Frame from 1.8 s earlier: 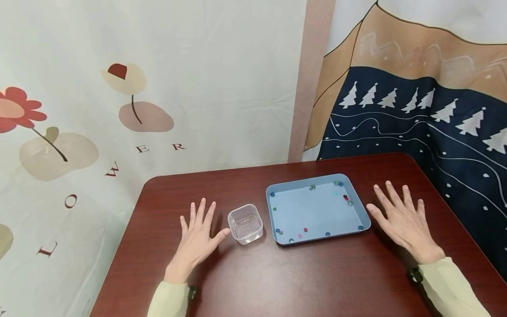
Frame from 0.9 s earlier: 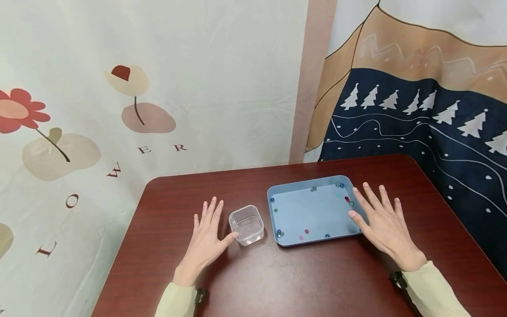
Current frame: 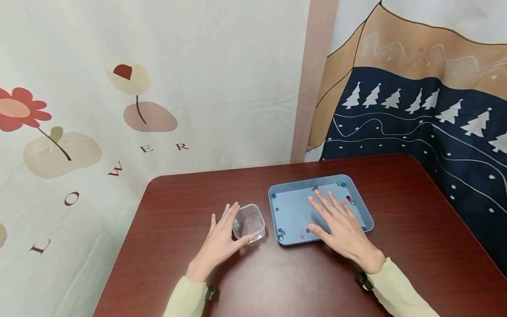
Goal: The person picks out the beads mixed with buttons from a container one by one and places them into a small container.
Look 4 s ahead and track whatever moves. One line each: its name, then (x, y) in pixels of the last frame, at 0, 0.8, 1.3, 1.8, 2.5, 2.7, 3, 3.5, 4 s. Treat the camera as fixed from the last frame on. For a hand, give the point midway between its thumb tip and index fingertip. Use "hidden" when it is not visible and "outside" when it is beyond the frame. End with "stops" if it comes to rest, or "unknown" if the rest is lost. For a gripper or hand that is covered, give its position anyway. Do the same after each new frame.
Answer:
green glass bead: (280, 237) (280, 237) (280, 237) (282, 233) (280, 231) (278, 227) (273, 221) (262, 221) (260, 221)
right hand: (303, 213) (275, 229) (271, 235) (272, 238) (272, 235) (271, 230) (265, 225) (255, 224) (252, 223)

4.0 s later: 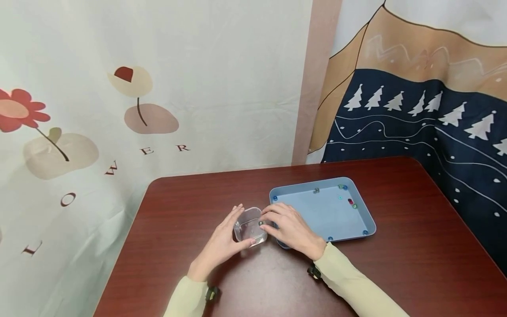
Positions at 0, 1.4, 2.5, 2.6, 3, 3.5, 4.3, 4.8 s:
right hand: (253, 226) (282, 204) (269, 203) (269, 204) (268, 204) (267, 204) (271, 206) (272, 208)

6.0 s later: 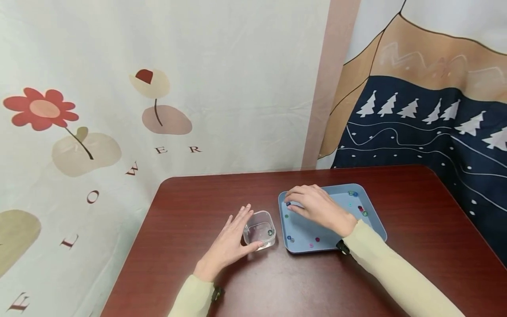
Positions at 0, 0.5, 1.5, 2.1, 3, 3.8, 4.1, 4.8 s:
blue glass bead: (288, 203) (280, 216) (266, 228) (259, 232) (250, 238) stops
right hand: (280, 208) (271, 218) (257, 230) (263, 226) (311, 205) (322, 198) stops

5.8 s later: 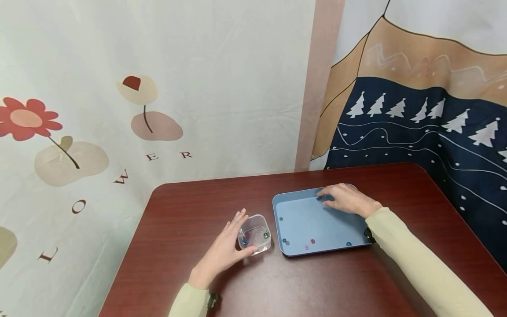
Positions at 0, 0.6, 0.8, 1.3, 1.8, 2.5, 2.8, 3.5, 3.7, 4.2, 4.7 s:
clear multicolored glass bead: (321, 197) (322, 200) (324, 201) (328, 203) (327, 202) (327, 197) (322, 199) (301, 209) (293, 214) (272, 225) (259, 229)
right hand: (315, 201) (316, 204) (317, 205) (321, 206) (321, 206) (320, 200) (315, 201) (293, 212) (286, 217) (265, 227) (253, 231)

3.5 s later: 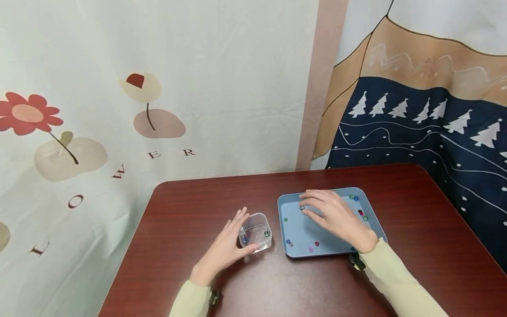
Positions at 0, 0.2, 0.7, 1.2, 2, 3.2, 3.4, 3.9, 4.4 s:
clear multicolored glass bead: (303, 208) (295, 212) (273, 224) (260, 227) (250, 241) stops
right hand: (295, 211) (287, 216) (266, 225) (254, 230) (256, 228) (327, 205) (333, 203) (342, 202) (345, 203)

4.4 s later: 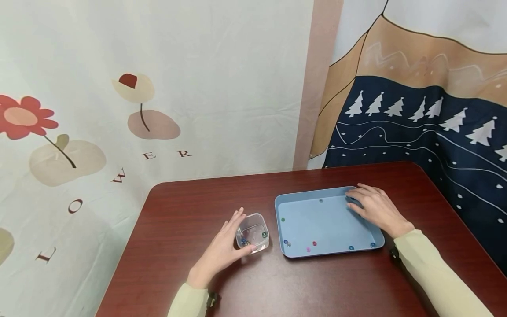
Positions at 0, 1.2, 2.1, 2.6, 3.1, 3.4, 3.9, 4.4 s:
green glass bead: hidden (347, 201) (349, 201) (348, 197) (330, 200) (316, 205) (285, 217) (268, 222)
right hand: (342, 202) (342, 204) (344, 203) (343, 199) (325, 202) (309, 208) (279, 219) (260, 225)

